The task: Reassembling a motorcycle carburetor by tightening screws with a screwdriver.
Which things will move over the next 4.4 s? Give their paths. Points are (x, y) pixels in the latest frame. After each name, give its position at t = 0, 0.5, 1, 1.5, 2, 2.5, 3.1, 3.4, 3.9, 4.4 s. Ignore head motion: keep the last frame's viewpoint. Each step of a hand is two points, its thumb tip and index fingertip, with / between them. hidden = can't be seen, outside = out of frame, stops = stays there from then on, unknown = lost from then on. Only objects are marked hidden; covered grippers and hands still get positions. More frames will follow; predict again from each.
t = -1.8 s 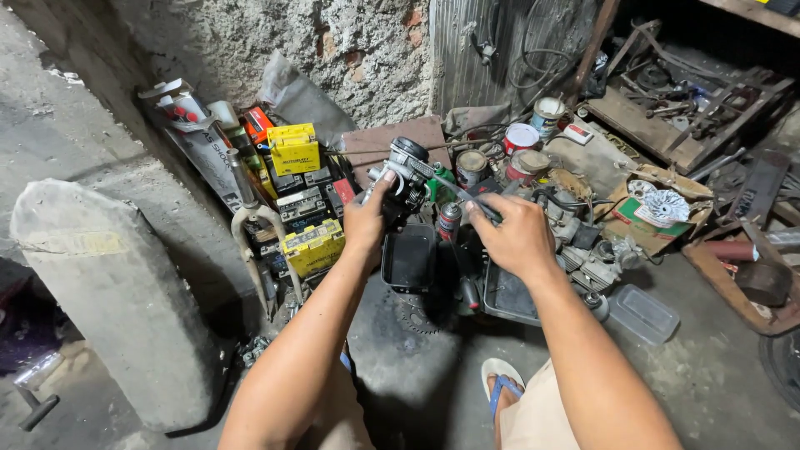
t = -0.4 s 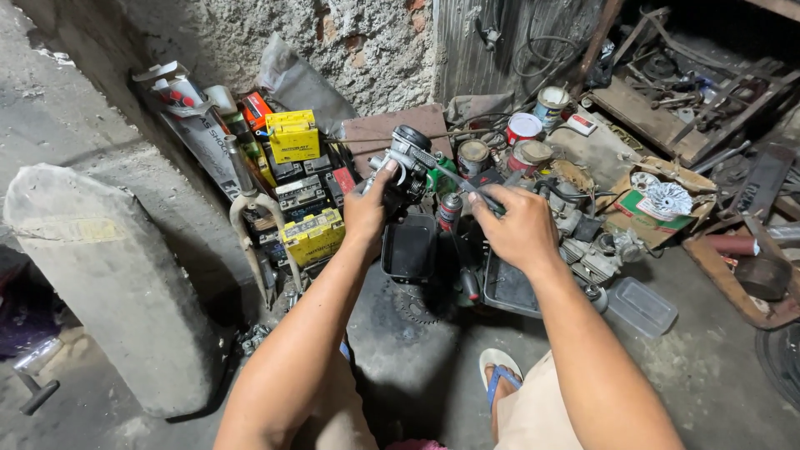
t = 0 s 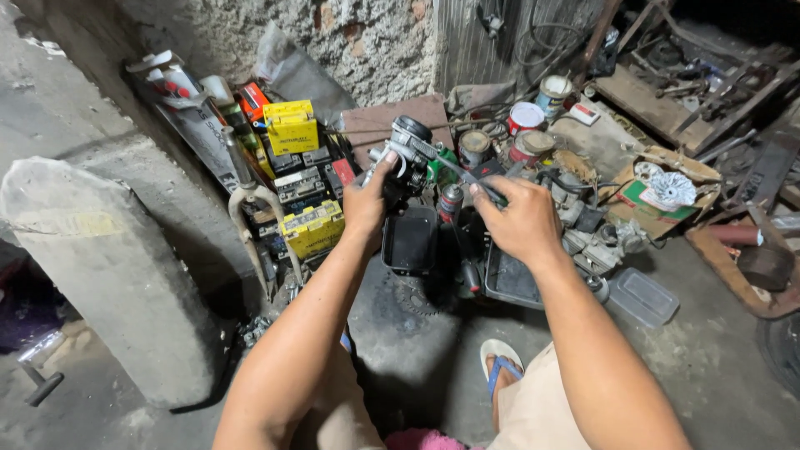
silver motorcycle carburetor with black cap: (405, 160) (404, 158) (404, 159) (404, 155) (409, 157) (396, 149) (394, 147) (413, 158) (403, 176) (401, 164)
dark toothbrush: (461, 171) (461, 171) (460, 170) (465, 167) (463, 164) (463, 164) (460, 169) (462, 172) (450, 188) (451, 180)
left hand: (391, 153)/(387, 174) (387, 157)/(383, 176) (386, 157)/(382, 176) (390, 154)/(384, 172) (414, 163)/(391, 171) (426, 169)/(370, 149) (422, 174)/(354, 140) (437, 186)/(378, 145) (424, 201)/(368, 163) (418, 197)/(366, 150)
right hand: (477, 190)/(480, 185) (479, 188)/(480, 183) (478, 189)/(481, 184) (482, 185)/(483, 177) (478, 180)/(478, 172) (479, 183)/(483, 173) (475, 188)/(478, 179) (477, 191)/(478, 179) (466, 204)/(468, 195) (468, 200)/(469, 190)

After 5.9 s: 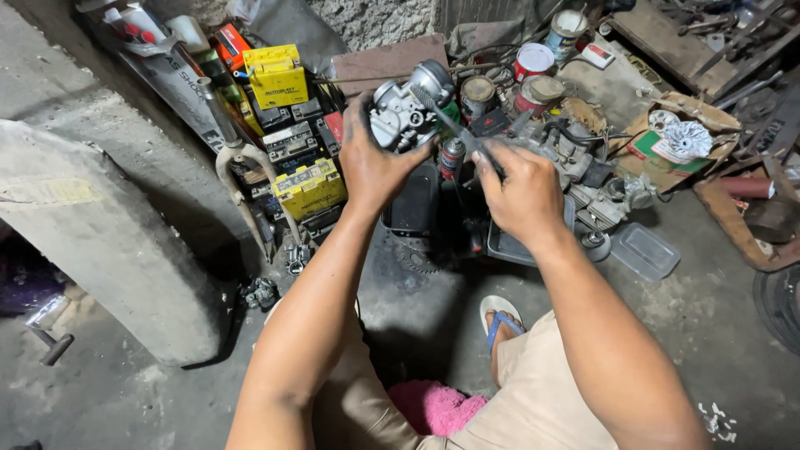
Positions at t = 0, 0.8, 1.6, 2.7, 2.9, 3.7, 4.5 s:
dark toothbrush: (461, 132) (471, 131) (470, 129) (472, 134) (467, 138) (479, 137) (483, 141)
left hand: (431, 144)/(366, 95) (425, 132)/(363, 95) (438, 150)/(379, 96) (431, 155)/(381, 88) (429, 157)/(388, 88) (425, 156)/(379, 90) (415, 169)/(391, 89)
right hand: (478, 157)/(481, 145) (489, 159)/(493, 144) (483, 157)/(487, 144) (492, 160)/(497, 144) (483, 167)/(488, 155) (495, 163)/(488, 156) (506, 164)/(514, 152)

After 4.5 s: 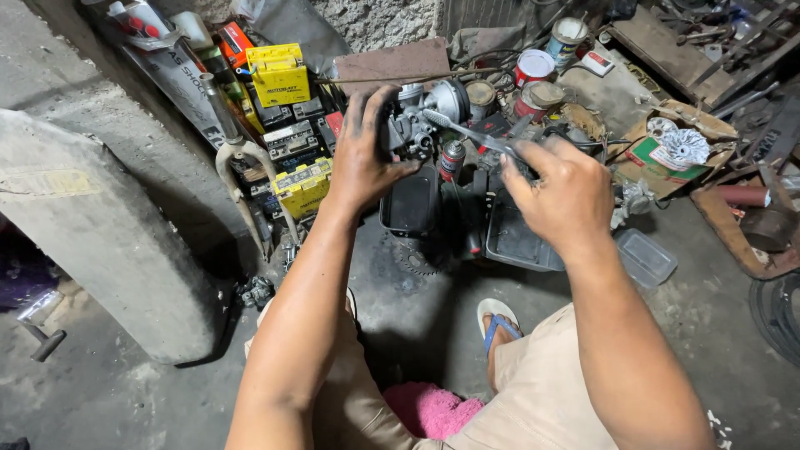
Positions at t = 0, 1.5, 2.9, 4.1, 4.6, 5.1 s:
silver motorcycle carburetor with black cap: (422, 116) (438, 125) (424, 116) (427, 118) (427, 116) (428, 109)
dark toothbrush: (484, 140) (467, 146) (476, 135) (472, 141) (491, 123) (487, 131)
left hand: (416, 167)/(393, 87) (430, 175)/(410, 94) (425, 166)/(391, 91) (427, 170)/(394, 96) (426, 168)/(393, 93) (425, 147)/(405, 93)
right hand: (506, 163)/(514, 152) (489, 169)/(489, 158) (498, 161)/(500, 150) (493, 165)/(496, 155) (508, 149)/(509, 142) (500, 159)/(504, 153)

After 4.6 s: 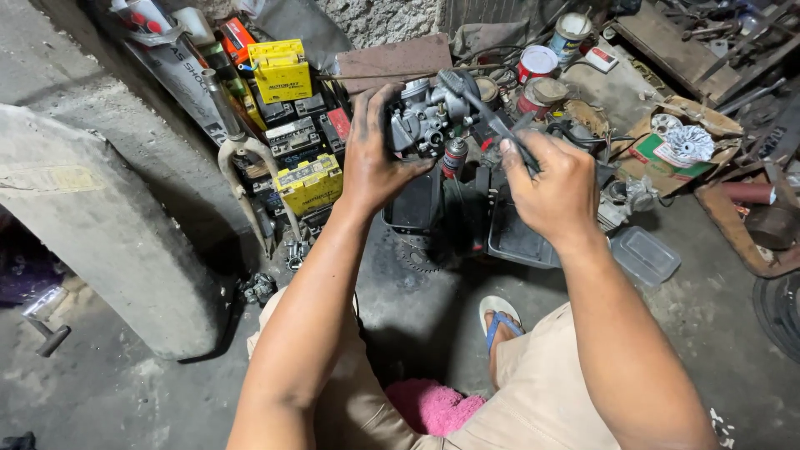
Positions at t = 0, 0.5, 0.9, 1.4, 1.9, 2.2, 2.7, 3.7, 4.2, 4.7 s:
silver motorcycle carburetor with black cap: (429, 112) (429, 105) (438, 106) (439, 107) (450, 111) (450, 112) (463, 131) (452, 131) (407, 115) (412, 117)
dark toothbrush: (492, 119) (489, 127) (501, 117) (502, 118) (500, 119) (509, 117) (516, 101) (505, 81) (482, 131) (487, 126)
left hand: (427, 164)/(394, 89) (427, 143)/(407, 89) (429, 144)/(421, 95) (429, 147)/(428, 97) (431, 147)/(438, 105) (430, 149)/(439, 107) (458, 174)/(437, 110) (436, 124)/(424, 130) (430, 128)/(372, 97) (440, 142)/(378, 92)
right hand: (509, 145)/(511, 139) (501, 155)/(505, 149) (515, 149)/(521, 145) (517, 148)/(520, 143) (521, 146)/(524, 140) (525, 143)/(527, 138) (499, 123)/(505, 128) (474, 124)/(482, 121) (498, 152)/(499, 143) (505, 148)/(507, 140)

